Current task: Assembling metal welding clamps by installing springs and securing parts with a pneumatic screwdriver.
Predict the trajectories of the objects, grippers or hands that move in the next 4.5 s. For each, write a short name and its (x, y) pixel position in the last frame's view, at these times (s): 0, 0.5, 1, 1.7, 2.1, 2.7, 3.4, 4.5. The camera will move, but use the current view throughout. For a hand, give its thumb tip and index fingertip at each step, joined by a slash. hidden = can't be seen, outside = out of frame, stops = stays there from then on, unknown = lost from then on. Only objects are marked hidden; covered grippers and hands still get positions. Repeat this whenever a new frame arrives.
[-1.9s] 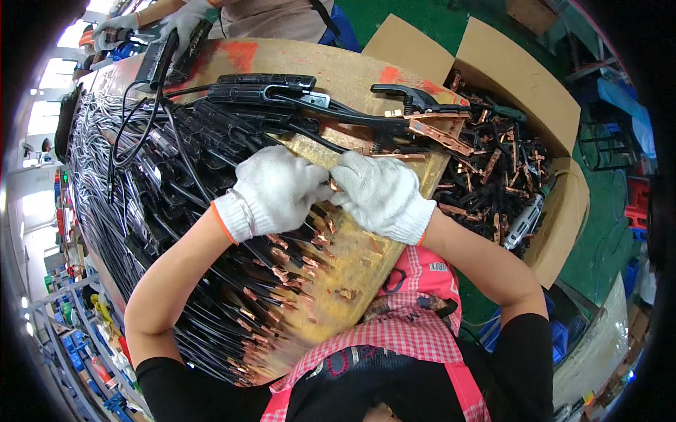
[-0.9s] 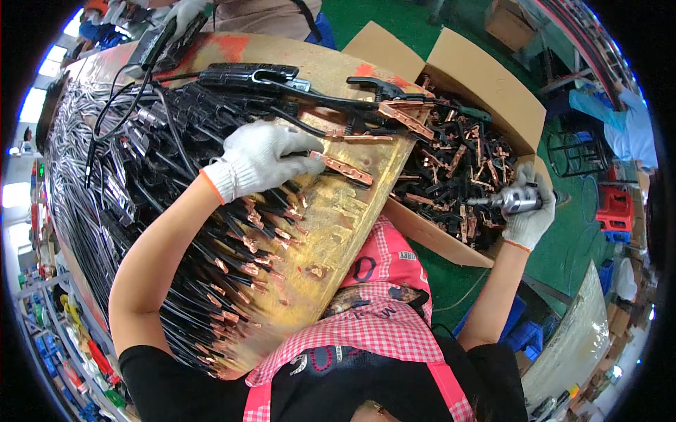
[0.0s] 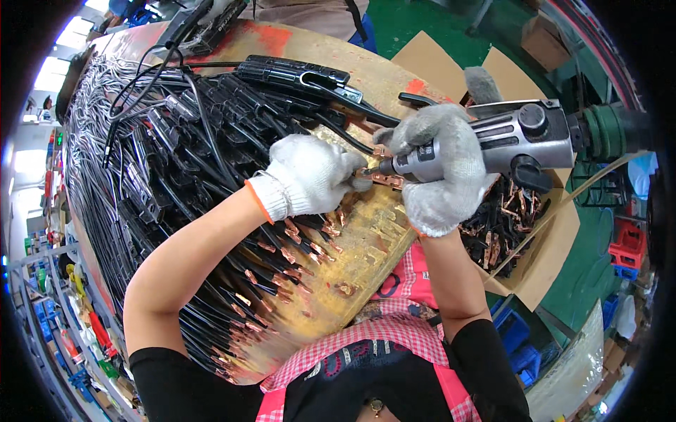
silver pneumatic screwdriver: (507, 139) (490, 161) (508, 133) (516, 231) stops
copper clamp with black lever: (384, 178) (388, 181) (381, 180) (404, 143) stops
copper clamp with black lever: hidden hidden hidden hidden (485, 183) (481, 283) (401, 205) (415, 218)
black cable with handle sleeve: (264, 153) (269, 154) (266, 138) (298, 99) (308, 112) stops
black cable with handle sleeve: hidden hidden hidden hidden (315, 181) (283, 143) (268, 167) (267, 162)
left hand: (341, 185)/(348, 171) (342, 189)/(349, 171) (349, 175)/(349, 160) (367, 165)/(374, 129) (299, 186)/(296, 169) (315, 181)/(314, 170) (342, 182)/(352, 175) (345, 188)/(348, 190)
right hand: (449, 123)/(417, 126) (417, 145)/(431, 104) (465, 116)/(448, 101) (478, 203)/(492, 190) (484, 183)/(492, 173) (486, 272)/(468, 268) (405, 220)/(412, 197) (426, 197)/(404, 204)

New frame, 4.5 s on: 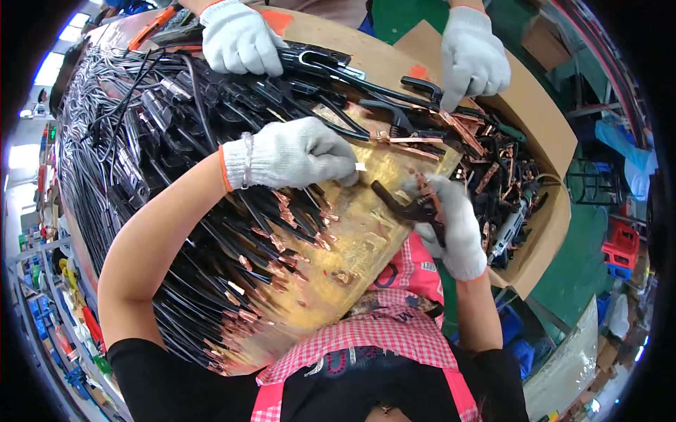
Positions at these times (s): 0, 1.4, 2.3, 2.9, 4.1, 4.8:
silver pneumatic screwdriver: (513, 220) (513, 220) (513, 220) (513, 220) (523, 204) (484, 144)
copper clamp with black lever: (416, 205) (360, 180) (352, 175) (347, 174) (378, 166) (376, 165)
left hand: (346, 171)/(348, 174) (341, 182)/(336, 186) (328, 183)/(327, 175) (309, 184)/(312, 177) (347, 173)/(345, 148) (335, 176)/(337, 164)
right hand: (428, 182)/(405, 190) (359, 192)/(354, 167) (353, 191)/(351, 166) (346, 189)/(349, 173) (539, 179)/(530, 174) (446, 119)/(423, 119)

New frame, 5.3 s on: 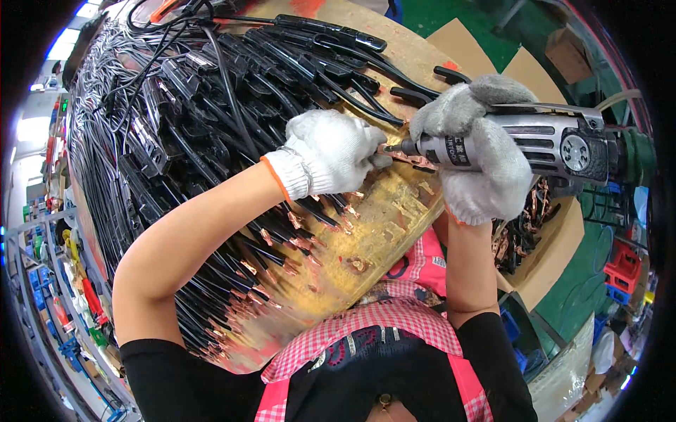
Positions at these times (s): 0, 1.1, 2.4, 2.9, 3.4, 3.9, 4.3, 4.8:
silver pneumatic screwdriver: (523, 146) (560, 207) (539, 225) stops
copper clamp with black lever: (410, 159) (436, 113) (447, 134) stops
copper clamp with black lever: hidden hidden (497, 152) (511, 206) (453, 211) (394, 209) (378, 222) (412, 184)
black cable with handle sleeve: (294, 114) (331, 77) stops
black cable with handle sleeve: hidden hidden hidden (265, 113) (275, 100) (291, 112) (283, 116) (293, 112)
left hand: (371, 161)/(367, 148) (406, 123)/(397, 102) (365, 217)/(354, 210) (255, 146)/(263, 137) (324, 133)/(330, 118) (356, 158)/(369, 150) (362, 173)/(364, 165) (380, 163)/(376, 163)
right hand: (465, 140)/(456, 92) (530, 195)/(529, 191) (493, 157)/(492, 153) (535, 192)/(516, 177) (444, 216)/(458, 186) (385, 196)/(409, 146) (393, 187)/(393, 184) (399, 191)/(411, 171)

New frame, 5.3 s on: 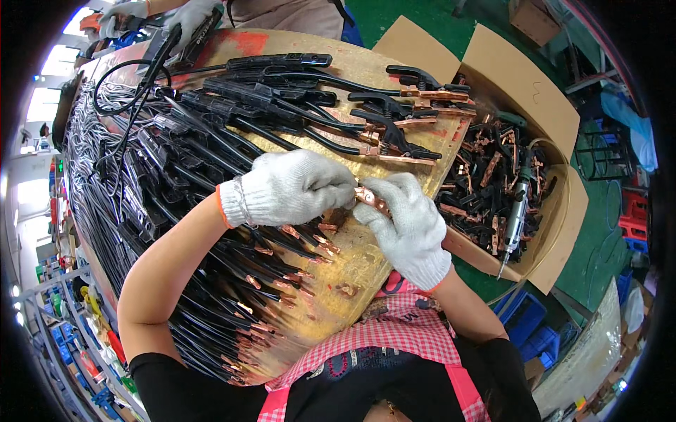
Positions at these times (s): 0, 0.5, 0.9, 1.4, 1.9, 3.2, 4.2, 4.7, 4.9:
silver pneumatic screwdriver: (518, 214) (518, 214) (518, 214) (518, 214) (518, 214) (514, 160) (479, 184) (510, 176) (521, 183)
copper clamp with black lever: (371, 199) (356, 209) (351, 202) (344, 197) (348, 199) (384, 190) (393, 194) (391, 195) (381, 188)
black cable with handle sleeve: (251, 165) (247, 172) (244, 167) (237, 163) (244, 171) (258, 171) (268, 182) (264, 167) (261, 164)
left hand: (338, 195)/(339, 194) (333, 208)/(332, 220) (332, 205)/(326, 208) (322, 200)/(321, 191) (316, 203)/(320, 196) (349, 196)/(342, 182) (353, 202)/(354, 184) (355, 197)/(348, 181) (355, 187)/(349, 173)
right hand: (357, 213)/(367, 184) (359, 221)/(357, 195) (352, 216)/(353, 191) (346, 210)/(351, 189) (345, 210)/(351, 191) (474, 150)/(470, 99) (419, 166)/(420, 136) (473, 157)/(471, 123) (527, 164)/(520, 163)

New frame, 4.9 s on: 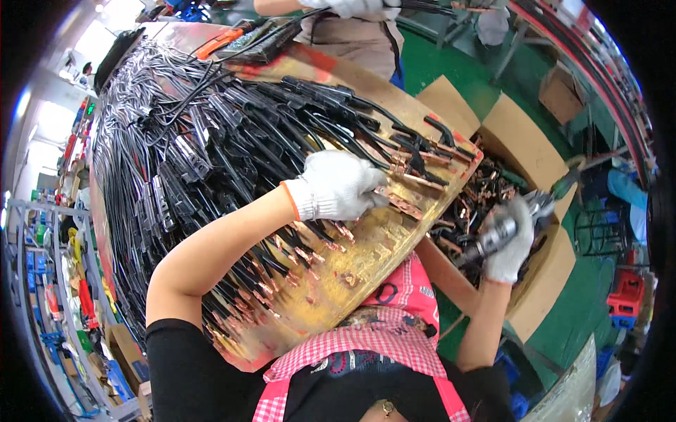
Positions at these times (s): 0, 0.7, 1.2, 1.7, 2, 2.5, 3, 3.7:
silver pneumatic screwdriver: (511, 224) (504, 254) stops
copper clamp with black lever: (399, 203) (418, 173) stops
copper clamp with black lever: hidden hidden hidden (468, 184) (508, 234) (411, 221) (386, 198) (376, 202)
black cable with handle sleeve: (306, 160) (336, 131) stops
black cable with handle sleeve: hidden hidden (309, 131) (312, 146) (301, 147) stops
left hand: (380, 196)/(377, 185) (322, 186)/(319, 178) (332, 166)/(336, 151) (354, 190)/(357, 178) (364, 182)/(362, 178) (365, 189)/(364, 185) (367, 194)/(365, 189) (364, 199)/(360, 198)
right hand: (518, 207)/(512, 207) (445, 221)/(453, 208) (418, 214)/(426, 204) (464, 193)/(469, 179) (517, 233)/(511, 224) (421, 224)/(416, 216) (381, 209)/(390, 192) (375, 213)/(377, 196)

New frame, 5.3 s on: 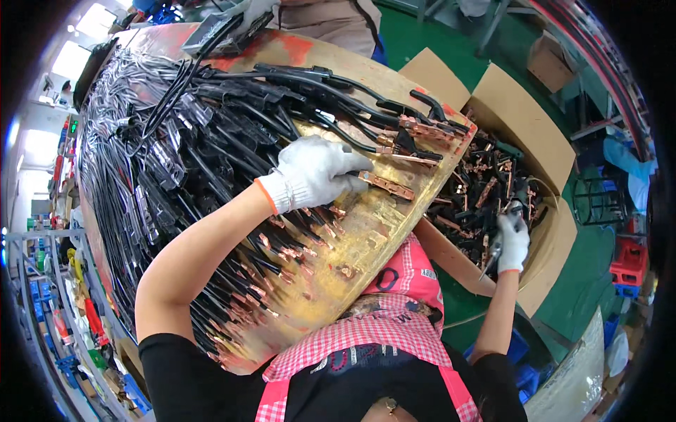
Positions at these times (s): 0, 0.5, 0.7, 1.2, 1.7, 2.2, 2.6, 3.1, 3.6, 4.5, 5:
silver pneumatic screwdriver: (510, 219) (492, 183) (479, 133) (469, 141) (466, 151) (469, 161) (502, 176) (511, 227) stops
copper clamp with black lever: (388, 185) (384, 182) (390, 184) (390, 184) (386, 184) (387, 187) (386, 186) (402, 167) (411, 152) stops
copper clamp with black lever: hidden hidden hidden hidden hidden hidden hidden hidden hidden (468, 218) (399, 204)
black cable with handle sleeve: (280, 148) (278, 151) (281, 150) (283, 155) (283, 157) (284, 156) (284, 143) (300, 131) (322, 122) stops
left hand: (357, 184)/(363, 165) (357, 185)/(357, 169) (356, 185)/(352, 172) (351, 188)/(354, 173) (351, 188)/(351, 178) (358, 186)/(356, 174) (353, 180)/(352, 167) (365, 158)/(372, 144) (378, 212)/(399, 176) (301, 168)/(298, 162) (303, 169)/(304, 161)
right hand: (505, 215)/(515, 212) (513, 149)/(490, 153) (475, 111)/(452, 115) (420, 132)/(410, 129) (397, 147)/(415, 115) (402, 149)/(416, 120) (479, 164)/(477, 165) (485, 197)/(498, 187) (438, 161)/(451, 156) (488, 198)/(471, 188) (395, 217)/(396, 186)

